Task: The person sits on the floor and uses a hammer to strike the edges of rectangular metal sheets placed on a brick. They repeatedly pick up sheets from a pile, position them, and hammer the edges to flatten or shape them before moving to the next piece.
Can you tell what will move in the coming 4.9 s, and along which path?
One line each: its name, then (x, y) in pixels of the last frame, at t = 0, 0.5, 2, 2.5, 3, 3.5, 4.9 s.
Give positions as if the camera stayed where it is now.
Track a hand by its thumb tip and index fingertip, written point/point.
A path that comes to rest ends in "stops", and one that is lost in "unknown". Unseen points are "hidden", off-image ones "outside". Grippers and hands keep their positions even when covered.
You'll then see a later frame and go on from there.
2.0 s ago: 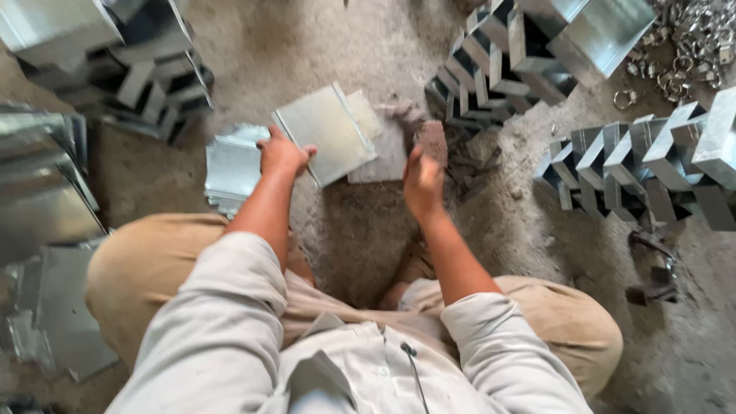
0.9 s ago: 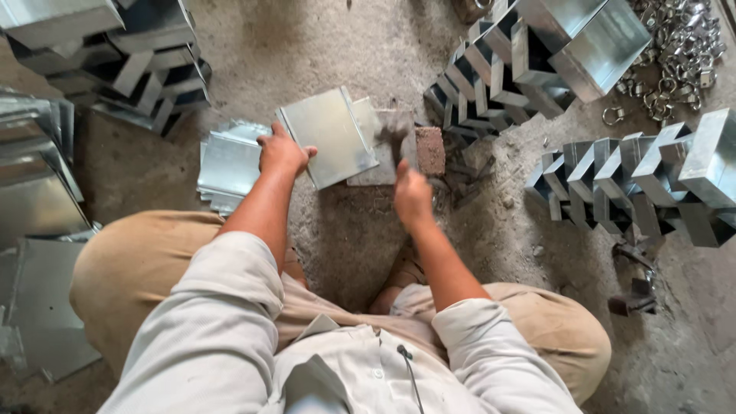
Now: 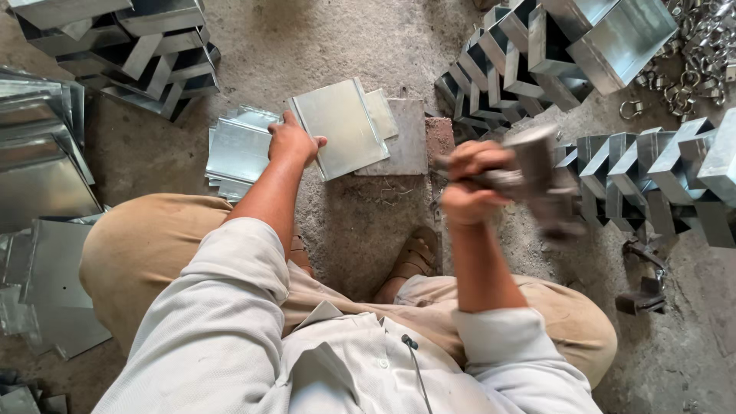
hammer: (527, 182) (586, 145) (405, 135) (394, 148) (479, 164) (595, 193) (394, 154)
flat metal sheet with tabs: (340, 129) (342, 131) (344, 133) (344, 134) (349, 136) (349, 137) (347, 144)
left hand: (325, 141)/(283, 116) (324, 141)/(283, 117) (326, 144)/(287, 116) (326, 146)/(291, 122) (329, 146)/(294, 120) stops
right hand: (490, 200)/(472, 169) (537, 180)/(509, 156) (410, 151)/(408, 169) (400, 163)/(406, 180) (465, 189)/(448, 176) (535, 202)/(514, 170) (397, 175)/(405, 182)

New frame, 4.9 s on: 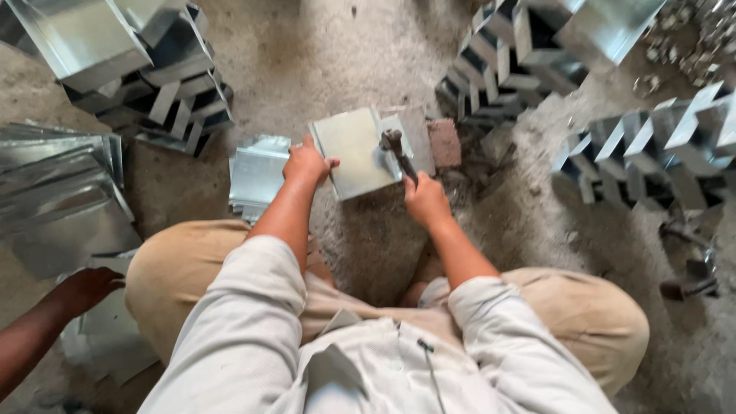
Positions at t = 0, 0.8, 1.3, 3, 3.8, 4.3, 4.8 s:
hammer: (400, 155) (435, 84) (402, 140) (418, 124) (482, 57) (415, 110) (416, 121)
right hand: (406, 176)/(415, 181) (429, 131)/(434, 144) (410, 157)/(420, 163) (419, 154)/(427, 157) (463, 120)/(464, 127) (430, 154)/(435, 140) (432, 148)/(431, 153)

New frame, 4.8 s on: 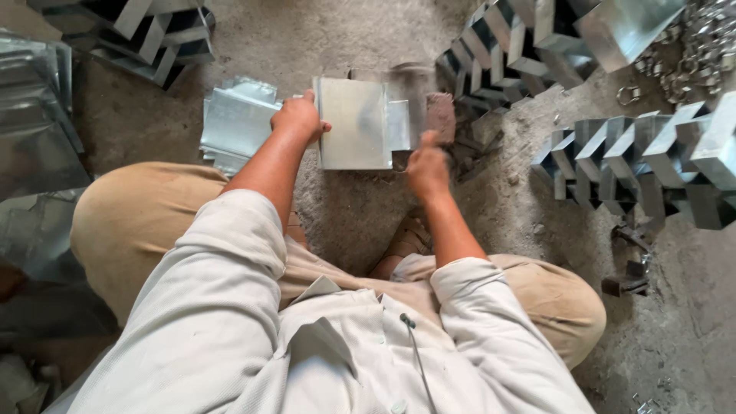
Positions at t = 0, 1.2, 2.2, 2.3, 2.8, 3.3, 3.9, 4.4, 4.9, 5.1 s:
hammer: (416, 98) (407, 105) (531, 98) (541, 89) (533, 96) (482, 97) (408, 138) (459, 134) (528, 158) (426, 129)
flat metal sheet with tabs: (353, 124) (354, 129) (388, 78) (397, 71) (362, 107) (360, 102) (349, 101) (350, 102) (350, 99) (352, 110)
left hand: (330, 128)/(308, 100) (331, 132)/(311, 100) (357, 78)/(342, 87) (361, 96)/(353, 93) (318, 123)/(307, 91) (336, 134)/(299, 75) (337, 136)/(292, 77) stops
right hand: (427, 129)/(424, 133) (425, 146)/(434, 135) (508, 123)/(486, 141) (519, 123)/(493, 142) (510, 125)/(491, 138) (473, 123)/(460, 135) (421, 148)/(429, 156) (439, 156)/(439, 156) (480, 160)/(467, 153) (425, 142)/(424, 153)

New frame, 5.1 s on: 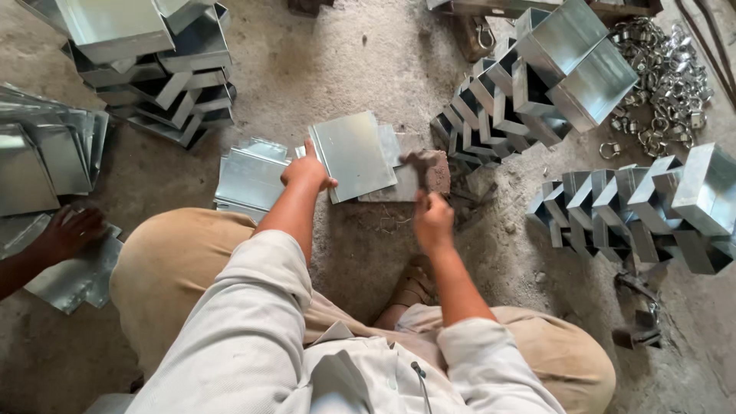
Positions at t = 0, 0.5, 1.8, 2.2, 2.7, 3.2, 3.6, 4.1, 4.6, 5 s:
hammer: (422, 173) (401, 172) (433, 141) (418, 163) (480, 183) (545, 192) (460, 130) (436, 131) (408, 156) (508, 185)
flat metal sheet with tabs: (353, 156) (349, 146) (354, 156) (359, 157) (360, 162) (355, 166) (354, 168) (354, 162) (355, 171) (357, 168)
right hand: (422, 184)/(421, 195) (411, 182)/(414, 195) (431, 176)/(430, 188) (420, 187)/(421, 197) (457, 197)/(447, 193) (498, 204)/(479, 185) (451, 175)/(443, 180) (432, 172)/(427, 177) (414, 178)/(414, 187) (466, 190)/(456, 181)

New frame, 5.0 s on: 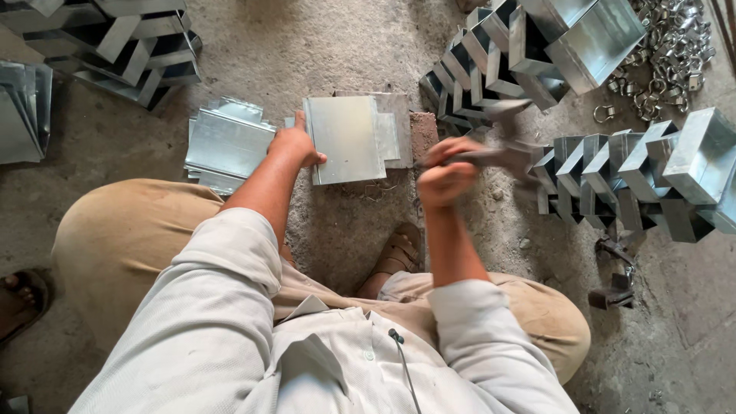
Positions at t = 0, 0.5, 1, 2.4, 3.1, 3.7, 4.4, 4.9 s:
hammer: (500, 156) (528, 123) (484, 91) (393, 101) (490, 74) (607, 156) (618, 276) (524, 105)
flat metal sheet with tabs: (344, 139) (345, 144) (343, 144) (332, 141) (323, 96) (331, 127) (312, 116) (311, 110)
left hand: (324, 163)/(294, 107) (325, 164)/(295, 109) (320, 167)/(293, 111) (305, 163)/(275, 106) (312, 77)/(294, 3) (353, 142)/(334, 111) (278, 118)/(244, 110) (291, 130)/(231, 84)
right hand: (455, 162)/(446, 153) (470, 151)/(455, 142) (452, 137)/(441, 142) (393, 133)/(393, 144) (467, 116)/(447, 134) (560, 168)/(546, 153) (544, 238)/(545, 220) (466, 148)/(458, 149)

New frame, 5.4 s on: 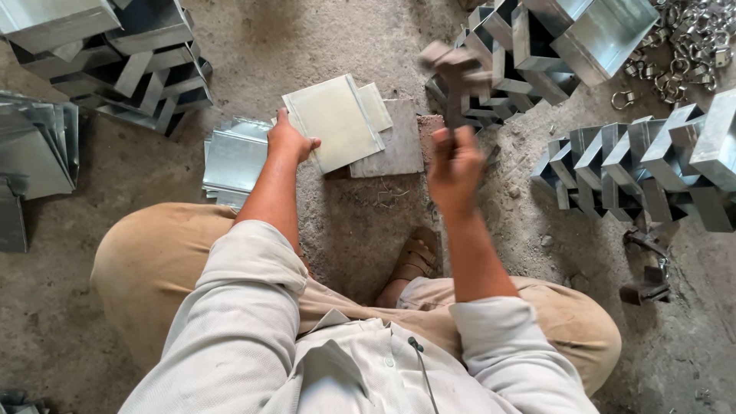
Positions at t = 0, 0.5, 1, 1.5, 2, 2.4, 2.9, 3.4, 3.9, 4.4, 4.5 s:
hammer: (454, 92) (415, 124) (403, 147) (402, 149) (475, 162) (563, 90) (499, 72) (457, 81) (413, 121) (408, 137) (443, 94)
flat metal sheet with tabs: (333, 123) (334, 126) (338, 128) (338, 127) (341, 130) (343, 130) (345, 135) (347, 142) stops
left hand: (319, 142)/(285, 110) (319, 148)/(282, 115) (321, 149)/(282, 115) (322, 149)/(285, 116) (324, 150)/(287, 117) (326, 151)/(289, 116) (327, 155)/(294, 120) (327, 163)/(297, 123) stops
right hand: (441, 138)/(439, 144) (417, 150)/(423, 160) (404, 166)/(413, 170) (405, 170)/(406, 172) (428, 165)/(430, 164) (481, 141)/(475, 145) (457, 134)/(458, 135) (457, 142)/(448, 149) (418, 158)/(421, 163) (427, 170)/(431, 175) (438, 152)/(436, 156)

